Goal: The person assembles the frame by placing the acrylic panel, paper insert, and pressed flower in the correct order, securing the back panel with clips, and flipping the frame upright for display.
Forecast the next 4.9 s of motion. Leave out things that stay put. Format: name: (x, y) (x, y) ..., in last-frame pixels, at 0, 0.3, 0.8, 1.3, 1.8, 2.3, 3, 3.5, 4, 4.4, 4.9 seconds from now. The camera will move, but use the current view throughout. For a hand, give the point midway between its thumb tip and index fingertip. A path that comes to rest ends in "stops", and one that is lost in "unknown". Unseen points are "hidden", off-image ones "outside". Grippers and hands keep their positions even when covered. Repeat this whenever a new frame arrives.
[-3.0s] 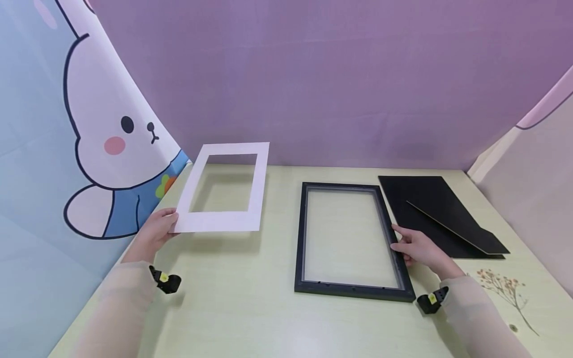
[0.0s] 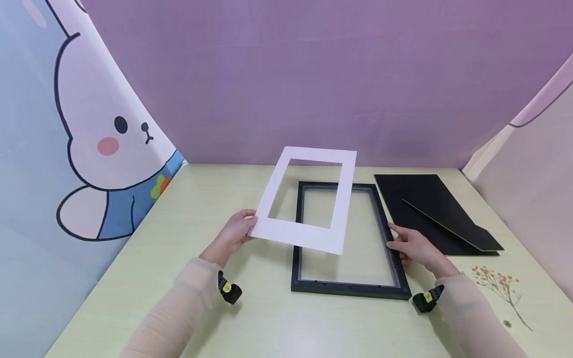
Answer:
white paper mat insert: (306, 196) (315, 202) (327, 210) (334, 217) (339, 218) (341, 220) (344, 223) (344, 226) stops
left hand: (256, 217) (266, 223) (278, 230) (285, 236) (291, 239) (294, 240) (300, 251) stops

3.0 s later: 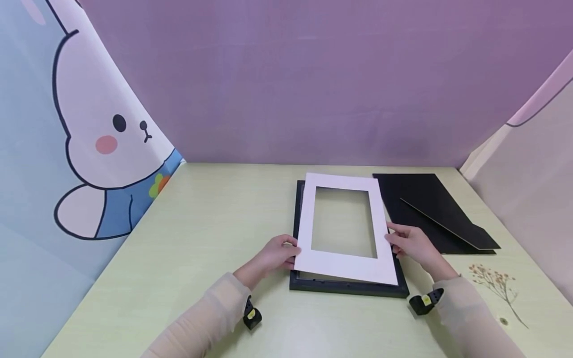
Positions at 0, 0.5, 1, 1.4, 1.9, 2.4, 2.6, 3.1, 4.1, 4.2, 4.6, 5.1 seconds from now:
right hand: (385, 230) (385, 231) (383, 232) (383, 231) (382, 232) (382, 233) (382, 233) (383, 233) (398, 232) (400, 232) (410, 233) (418, 235)

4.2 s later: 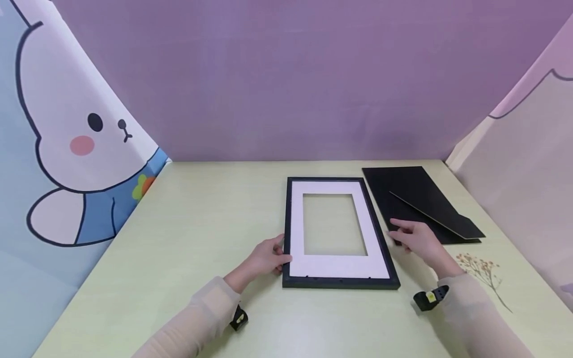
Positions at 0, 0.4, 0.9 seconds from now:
right hand: (390, 226) (400, 227) (407, 228)

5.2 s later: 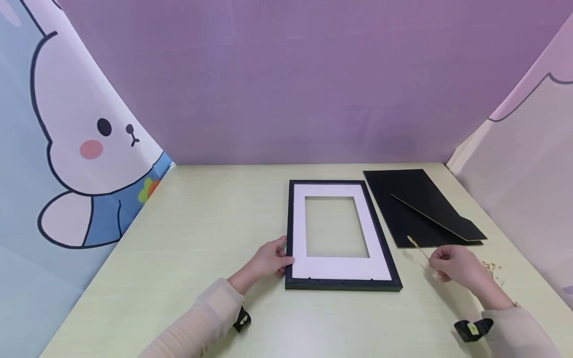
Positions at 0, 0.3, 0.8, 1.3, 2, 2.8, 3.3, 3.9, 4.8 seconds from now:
small yellow pressed flower: (420, 250) (416, 247) (411, 240) (397, 232) (372, 214) (359, 207) (354, 206) (351, 206) (348, 210)
right hand: (432, 265) (427, 260) (418, 253) (401, 244) (376, 229) (365, 219) (359, 217) stops

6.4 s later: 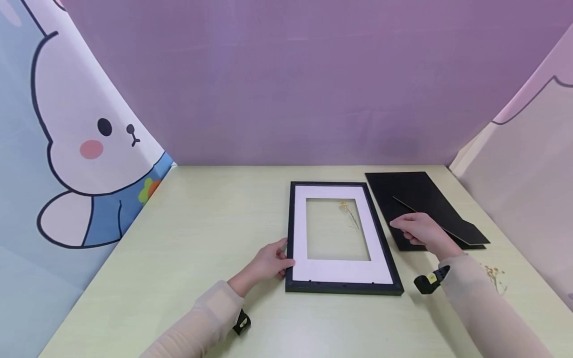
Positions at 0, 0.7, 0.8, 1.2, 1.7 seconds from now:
right hand: (391, 225) (403, 229) (405, 230) (413, 233) unknown

